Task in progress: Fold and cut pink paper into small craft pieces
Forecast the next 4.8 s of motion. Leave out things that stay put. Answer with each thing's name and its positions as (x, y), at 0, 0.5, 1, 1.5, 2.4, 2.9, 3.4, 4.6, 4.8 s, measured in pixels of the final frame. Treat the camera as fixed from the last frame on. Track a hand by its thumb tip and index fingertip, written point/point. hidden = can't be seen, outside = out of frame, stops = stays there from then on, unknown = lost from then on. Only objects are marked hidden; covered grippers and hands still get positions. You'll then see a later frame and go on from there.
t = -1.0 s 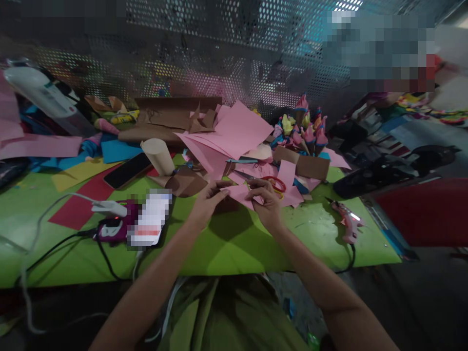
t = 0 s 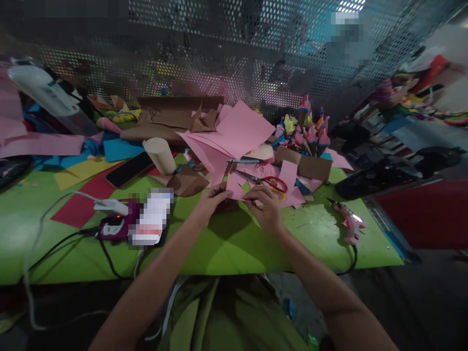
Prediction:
small pink paper triangle: (235, 189) (231, 194) (237, 192) (234, 193) (231, 193) (229, 193) (229, 198) stops
left hand: (234, 191)/(230, 190) (235, 193)/(230, 192) (225, 184)/(233, 187) (238, 198)/(237, 193) (237, 196)/(235, 192) (232, 190)/(230, 190) (234, 194)/(233, 192) (236, 200)/(235, 196) (234, 196)/(235, 191)
right hand: (246, 199)/(242, 200) (245, 200)/(240, 196) (240, 200)/(244, 201) (239, 202)/(240, 202) (240, 205)/(235, 203) (241, 203)/(237, 197) (235, 206)/(236, 206) stops

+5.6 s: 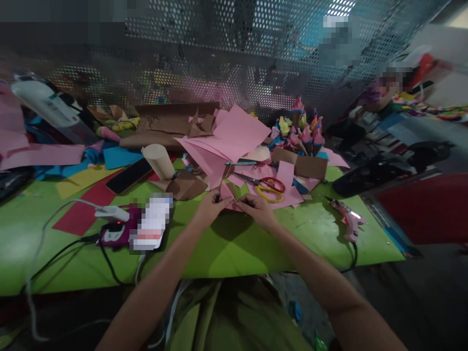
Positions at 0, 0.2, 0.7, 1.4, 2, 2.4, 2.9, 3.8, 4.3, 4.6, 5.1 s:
left hand: (234, 199)/(232, 196) (231, 195)/(229, 192) (228, 190)/(225, 190) (231, 195)/(226, 195) (232, 195)/(232, 192) (232, 194)/(230, 192) (226, 188)/(226, 189) (224, 186)/(219, 191) (221, 185)/(220, 190) (227, 189)/(222, 194) (225, 188)/(227, 188)
right hand: (235, 204)/(238, 210) (235, 204)/(239, 211) (238, 200)/(244, 209) (238, 201)/(242, 210) (231, 209)/(237, 215) (230, 208)/(236, 214) (237, 203)/(237, 212) (234, 206)/(240, 209) (236, 203)/(242, 209) (235, 204)/(241, 206) (243, 200)/(242, 200)

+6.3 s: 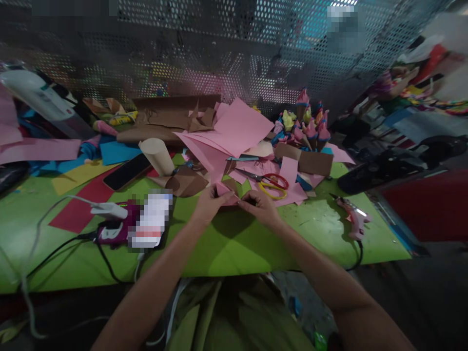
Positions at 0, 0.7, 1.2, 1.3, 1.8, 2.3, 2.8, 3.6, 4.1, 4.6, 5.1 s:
small pink paper triangle: (227, 196) (228, 198) (226, 191) (226, 189) (225, 186) (227, 195) (188, 178) (183, 179) (197, 178) (201, 179) (211, 185)
curved brown paper piece: hidden hidden hidden hidden hidden hidden (224, 198) (248, 170) (231, 179) stops
red-handled scissors: (271, 179) (271, 179) (271, 179) (271, 179) (271, 179) (271, 179) (271, 179) hidden hidden (262, 189) (262, 190)
yellow-handled scissors: (269, 189) (269, 189) (269, 189) (269, 189) (269, 189) (269, 189) (269, 189) (269, 189) (259, 186) (251, 187) (263, 178)
left hand: (235, 192)/(231, 189) (231, 188)/(229, 188) (237, 192)/(230, 190) (236, 192)/(230, 188) (233, 189)/(226, 185) (239, 195)/(233, 190) (197, 171)/(191, 170) (186, 169)/(180, 170) (202, 171)/(193, 172) (209, 174)/(202, 172) (218, 183)/(212, 183)
right hand: (237, 202)/(242, 206) (238, 202)/(243, 207) (238, 197)/(242, 202) (237, 197)/(241, 202) (237, 196)/(241, 202) (235, 203)/(238, 205) (240, 204)/(234, 192) (266, 181)/(260, 179) (254, 182)/(250, 176) (270, 179)/(268, 179) (268, 177)/(269, 177)

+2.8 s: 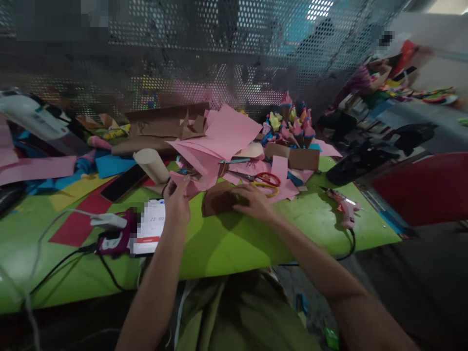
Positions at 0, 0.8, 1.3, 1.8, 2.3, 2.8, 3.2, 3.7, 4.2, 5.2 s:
small pink paper triangle: (183, 183) (178, 185) (191, 183) (195, 184) (205, 189) (211, 188) (210, 187) (213, 189) (215, 190) (227, 194)
curved brown paper piece: (219, 200) (239, 171) (225, 181) stops
red-handled scissors: (263, 178) hidden hidden (256, 188) (256, 190) (264, 177) stops
yellow-handled scissors: (263, 188) (263, 188) (253, 186) (245, 188) (256, 178) stops
thin yellow pencil: hidden hidden hidden hidden hidden hidden hidden hidden (251, 180) (229, 192)
left hand: (190, 176)/(185, 176) (180, 176)/(175, 177) (196, 176)/(187, 178) (202, 179)/(196, 177) (212, 186)/(207, 187) (217, 194)/(214, 184) (214, 192)/(212, 181) (218, 197)/(217, 180) (218, 197)/(218, 186) (228, 201)/(224, 193)
right hand: (235, 204)/(229, 193) (257, 181)/(252, 178) (247, 183)/(243, 177) (263, 178)/(261, 178) (261, 176)/(262, 177) (263, 163)/(260, 162) (285, 159)/(280, 147) (255, 195)/(246, 190) (248, 198)/(244, 193) (241, 197)/(235, 194)

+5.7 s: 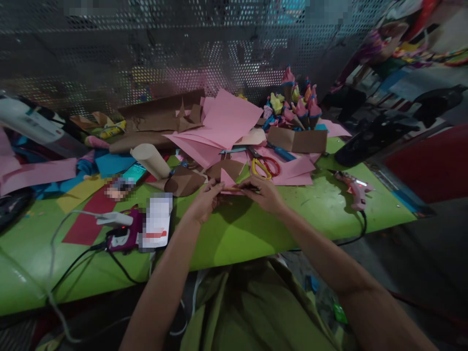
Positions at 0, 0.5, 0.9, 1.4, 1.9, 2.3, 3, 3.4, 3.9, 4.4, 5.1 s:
left hand: (228, 184)/(226, 182) (227, 185)/(223, 182) (230, 188)/(227, 184) (232, 190)/(229, 183) (240, 195)/(234, 192) (239, 193)/(232, 193) (235, 189)/(231, 188) (234, 190)/(231, 190) (234, 188)/(233, 189) (240, 194)/(236, 191) (234, 187)/(230, 188)

